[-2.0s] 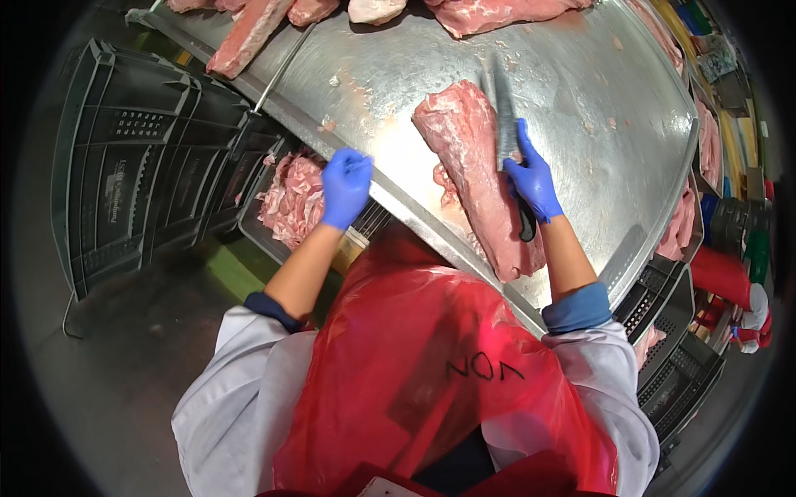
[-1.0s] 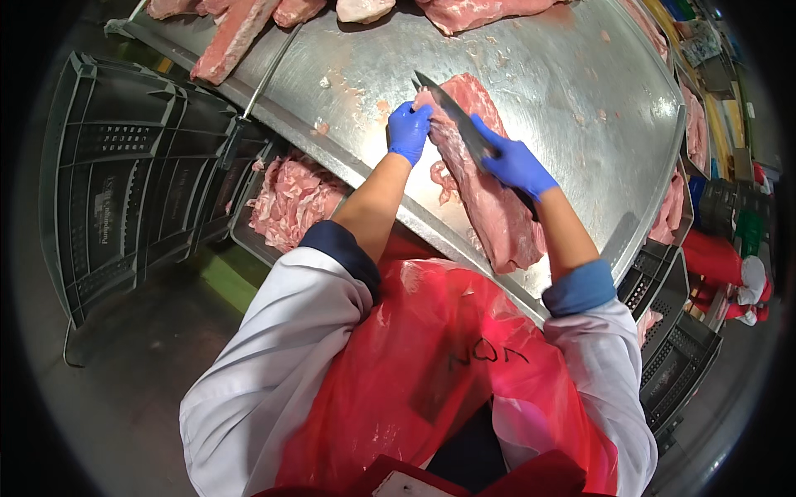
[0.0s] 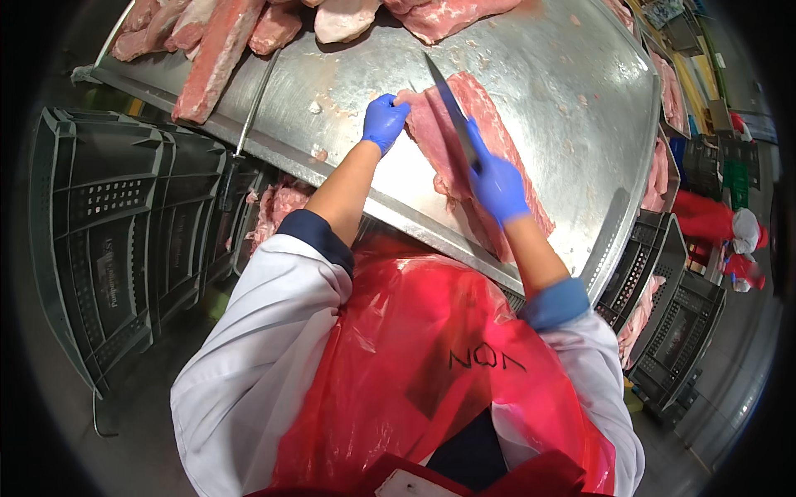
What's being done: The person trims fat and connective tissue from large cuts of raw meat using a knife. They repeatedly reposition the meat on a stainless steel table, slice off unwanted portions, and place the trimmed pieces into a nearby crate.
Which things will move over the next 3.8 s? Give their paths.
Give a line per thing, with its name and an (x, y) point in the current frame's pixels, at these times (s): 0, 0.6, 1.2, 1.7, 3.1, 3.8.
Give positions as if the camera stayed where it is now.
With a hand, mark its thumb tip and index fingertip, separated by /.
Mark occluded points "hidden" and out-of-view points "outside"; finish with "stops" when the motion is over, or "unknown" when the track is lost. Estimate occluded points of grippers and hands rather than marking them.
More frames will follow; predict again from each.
black-handled butcher knife: (463, 134) (477, 177) (507, 231) (467, 175) (562, 241) (557, 250)
long flat meat flap: (429, 139) (447, 149) (421, 155) (436, 148) hidden hidden
left hand: (408, 105)/(406, 108) (436, 88)/(437, 87) (365, 107)/(365, 107) (411, 77)/(403, 80) (415, 195)/(428, 160) (317, 185)/(328, 173)
right hand: (476, 168)/(472, 124) (495, 192)/(478, 150) (529, 254)/(515, 214) (480, 183)/(458, 148) (563, 275)/(575, 238) (553, 282)/(572, 248)

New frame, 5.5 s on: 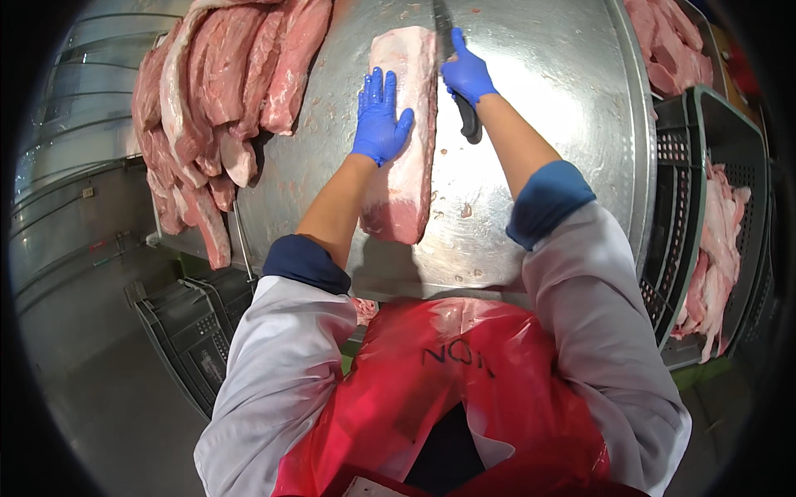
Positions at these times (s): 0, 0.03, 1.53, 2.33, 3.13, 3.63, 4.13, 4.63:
black-handled butcher knife: (453, 56) (454, 53) (449, 227) (580, 309) (411, 167) (386, 231) (387, 269) (416, 102)
large pork loin: (404, 137) (405, 138) (413, 136) (401, 143) (377, 179) (384, 177) (378, 181) (378, 181)
thick ragged meat strip: hidden hidden (431, 120) (436, 120) (320, 207) (320, 230) (238, 344) hidden
left hand: (413, 113)/(391, 73) (414, 114)/(391, 73) (399, 140)/(379, 107) (375, 158)/(393, 133) (306, 181)/(315, 174) (304, 181)/(313, 177) (214, 352)/(207, 336) (320, 276)/(307, 262)
right hand: (447, 64)/(458, 32) (448, 63)/(460, 30) (449, 239)/(451, 192) (568, 342)/(596, 301) (415, 183)/(406, 134) (391, 244)/(366, 213) (399, 278)/(366, 245) (419, 108)/(400, 70)

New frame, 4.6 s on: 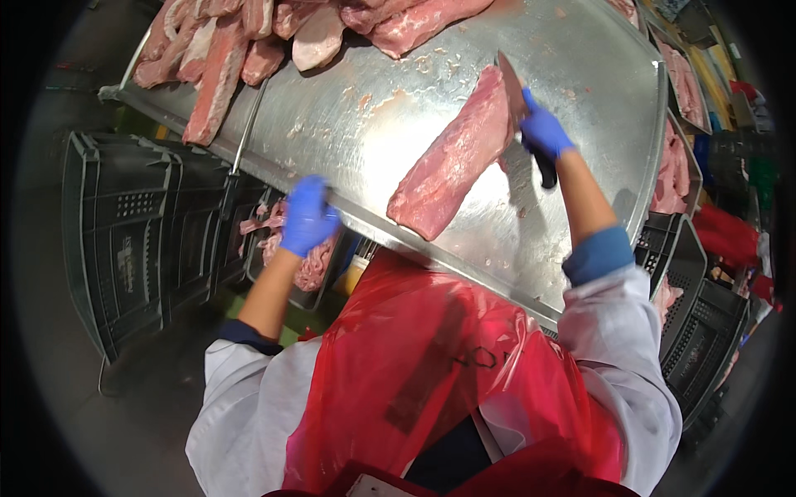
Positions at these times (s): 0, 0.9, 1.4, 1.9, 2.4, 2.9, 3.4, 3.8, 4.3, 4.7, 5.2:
black-handled butcher knife: (521, 114) (531, 142) (583, 193) (524, 154) (540, 162) (533, 168) (530, 183) (491, 167) (543, 218) (558, 233) (583, 294)
large pork loin: (458, 152) (470, 161) (479, 165) (462, 171) (461, 174) (463, 174) (460, 173) (463, 169) (460, 159) (459, 154) (529, 170)
short thin meat strip: hidden hidden hidden hidden hidden (504, 115) (498, 114) (511, 93) (281, 186) hidden hidden
left hand: (332, 207)/(329, 184) (435, 209)/(450, 183) (513, 104)/(494, 104) (501, 111)/(495, 117) (518, 112)/(504, 116) (516, 97)/(506, 102) (515, 90)/(507, 96) (530, 68)/(523, 74) (262, 217)/(252, 222) (443, 185)/(419, 148) (499, 230)/(495, 222)
right hand: (525, 121)/(524, 86) (533, 154)/(534, 119) (579, 215)/(597, 179) (530, 163)/(531, 127) (547, 171)/(532, 130) (549, 183)/(528, 142) (552, 205)/(528, 164) (514, 186)/(489, 148) (549, 248)/(553, 205) (554, 258)/(571, 219) (573, 313)/(597, 288)

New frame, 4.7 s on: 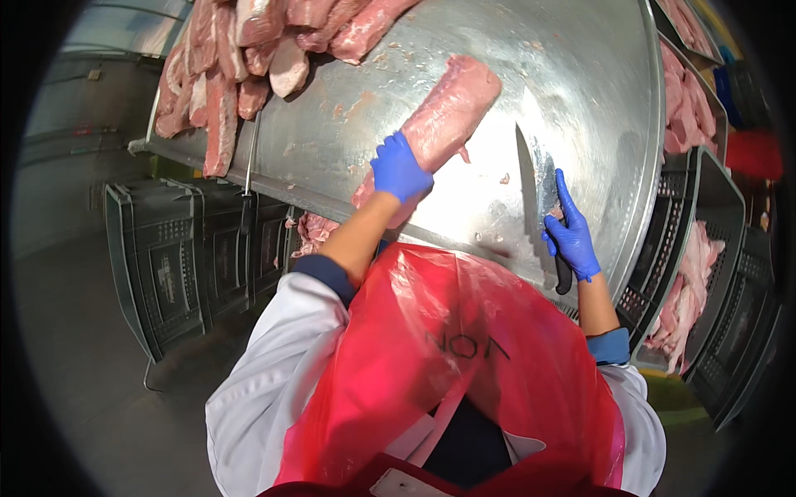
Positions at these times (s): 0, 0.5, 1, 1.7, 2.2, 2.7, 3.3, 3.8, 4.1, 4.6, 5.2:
black-handled butcher knife: (547, 193) (598, 259) (609, 264) (586, 212) (576, 161) (553, 170) (536, 135) (518, 181) (547, 151) (505, 153) (499, 138)
large pork loin: (429, 137) (507, 134) (516, 133) (506, 119) (519, 126) (520, 127) (529, 125) (519, 125) stops
long pale fat strip: hidden hidden hidden hidden (586, 136) (568, 120) (564, 108) (540, 99) (459, 65) (471, 77) (488, 96)
left hand: (426, 170)/(396, 141) (488, 203)/(484, 195) (581, 171)/(581, 165) (580, 144)/(571, 140) (591, 137)/(579, 131) (584, 107)/(580, 108) (595, 89)/(590, 90) (583, 50)/(574, 54) (413, 27)/(401, 23) (515, 112)/(509, 96) (549, 95)/(540, 82)
right hand: (549, 221)/(559, 175) (589, 282)/(614, 249) (598, 283)/(625, 259) (584, 237)/(595, 200) (575, 167)/(586, 140) (548, 185)/(563, 149) (534, 145)/(547, 113) (522, 194)/(529, 155) (544, 166)/(563, 130) (505, 163)/(517, 129) (492, 157)/(499, 141)

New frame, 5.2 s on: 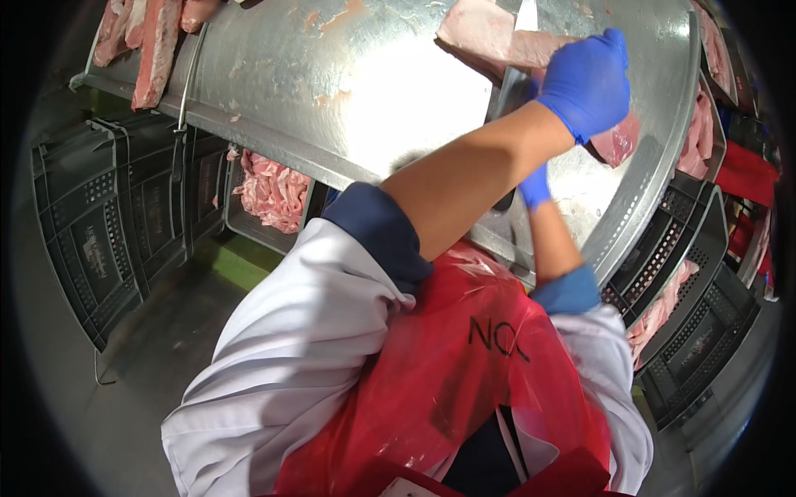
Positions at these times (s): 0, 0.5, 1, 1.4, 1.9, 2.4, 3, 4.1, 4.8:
black-handled butcher knife: (515, 93) (484, 80) (502, 81) (459, 73) (608, 159) (599, 149) (613, 165) (553, 162) (524, 167)
large pork loin: (541, 75) (541, 75) (541, 75) (541, 75) (533, 102) (530, 103) (519, 107) (507, 108) (517, 115)
long pale fat strip: (535, 47) (567, 47) (638, 117) (703, 288) hidden hidden hidden hidden hidden
left hand: (614, 79)/(608, 60) (693, 134)/(683, 98) (730, 229)/(741, 214) (690, 378)/(713, 362) (514, 112)/(518, 73) (522, 116)/(529, 81) (579, 97)/(564, 81) (583, 71)/(569, 68) (590, 35)/(587, 43)
right hand: (503, 113)/(512, 95) (473, 84)/(485, 56) (496, 112)/(503, 75) (472, 128)/(499, 63) (606, 182)/(624, 150) (588, 178)/(609, 143) (604, 170)/(630, 152) (550, 168)/(569, 125) (527, 183)/(541, 132)

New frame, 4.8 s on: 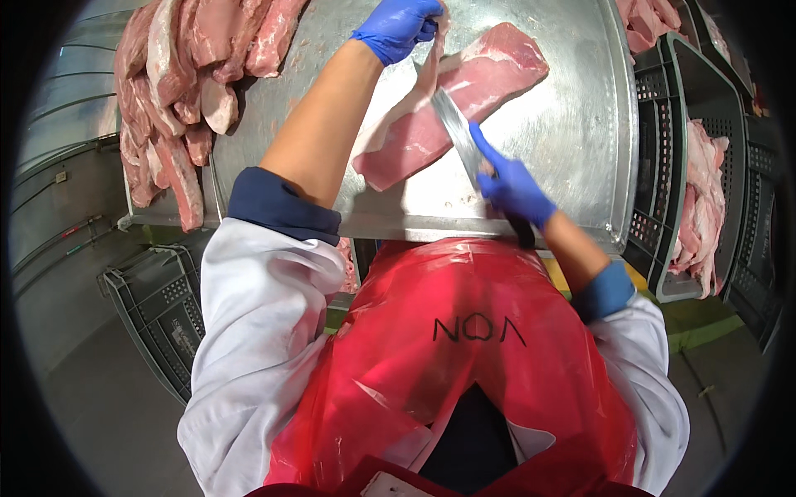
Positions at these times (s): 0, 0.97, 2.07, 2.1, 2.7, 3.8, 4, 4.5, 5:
black-handled butcher knife: (470, 149) (412, 171) (442, 81) (470, 73) (512, 74) (464, 69) (479, 93) (475, 81) (483, 165)
large pork loin: (450, 109) (438, 96) (438, 96) (438, 96) (448, 102) (448, 126) stops
narrow pale fat strip: (430, 62) (328, 96) (724, 269) (724, 269) hidden hidden hidden hidden hidden
thin membrane strip: hidden hidden hidden hidden hidden hidden hidden (459, 70) (440, 79)
left hand: (437, 9)/(440, 16) outside (651, 201)/(664, 156) (609, 164)/(616, 115) (431, 154)/(403, 119) (438, 63)/(435, 69) (442, 60)/(442, 65) (457, 43)/(457, 49) (460, 20)/(455, 27)
right hand: (480, 161)/(467, 112) (428, 183)/(410, 142) (449, 111)/(454, 65) (468, 97)/(472, 52) (518, 94)/(516, 52) (474, 80)/(467, 44) (491, 103)/(474, 66) (483, 96)/(465, 56) (499, 173)/(474, 126)

